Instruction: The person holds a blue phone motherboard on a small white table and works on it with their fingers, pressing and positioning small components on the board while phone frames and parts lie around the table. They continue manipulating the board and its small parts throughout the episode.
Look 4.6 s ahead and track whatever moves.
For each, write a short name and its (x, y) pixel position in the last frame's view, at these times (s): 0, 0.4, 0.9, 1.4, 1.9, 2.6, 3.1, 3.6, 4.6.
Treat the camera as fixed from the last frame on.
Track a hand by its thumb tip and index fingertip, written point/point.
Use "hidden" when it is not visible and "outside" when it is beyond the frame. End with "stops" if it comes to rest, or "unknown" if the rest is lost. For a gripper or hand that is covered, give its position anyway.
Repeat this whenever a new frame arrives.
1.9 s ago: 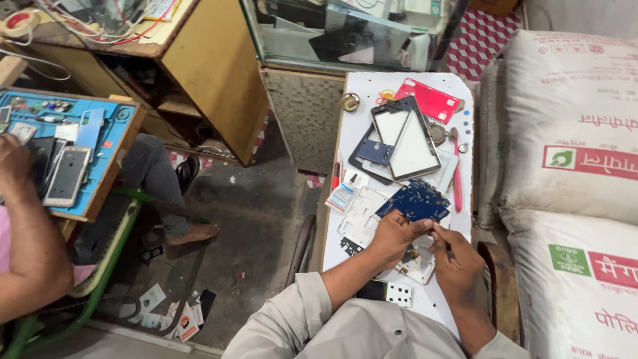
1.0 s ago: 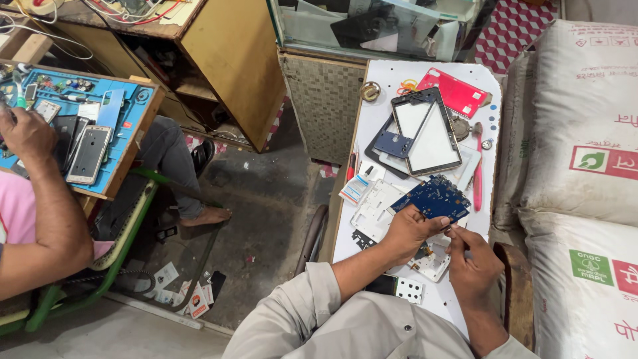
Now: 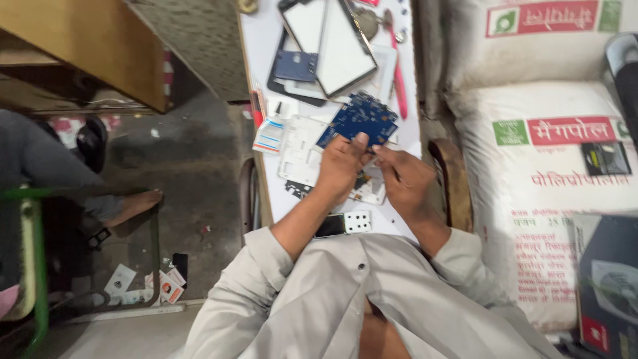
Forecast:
blue circuit board: (360, 122) (348, 123) stops
left hand: (362, 136)/(371, 138) (350, 138)/(361, 137) (350, 140)/(359, 141) (352, 142)/(361, 141) (352, 142)/(356, 149) (351, 142)/(359, 147) (349, 143)/(358, 142) stops
right hand: (380, 157)/(376, 147) (376, 156)/(373, 145) (377, 152)/(375, 142) (383, 150)/(379, 140) (381, 153)/(378, 142) (370, 158)/(365, 151) (368, 162)/(362, 153) (374, 156)/(371, 146) (373, 162)/(365, 152)

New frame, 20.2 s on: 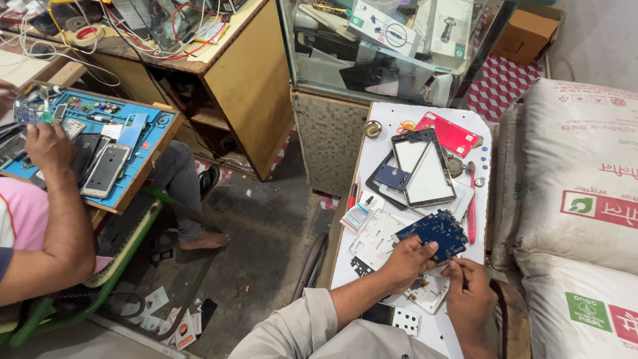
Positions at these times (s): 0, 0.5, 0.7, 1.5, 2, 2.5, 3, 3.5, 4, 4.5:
left hand: (433, 243)/(437, 247) (433, 242)/(436, 252) (433, 243)/(438, 250) (431, 241)/(439, 247) (428, 236)/(445, 240) stops

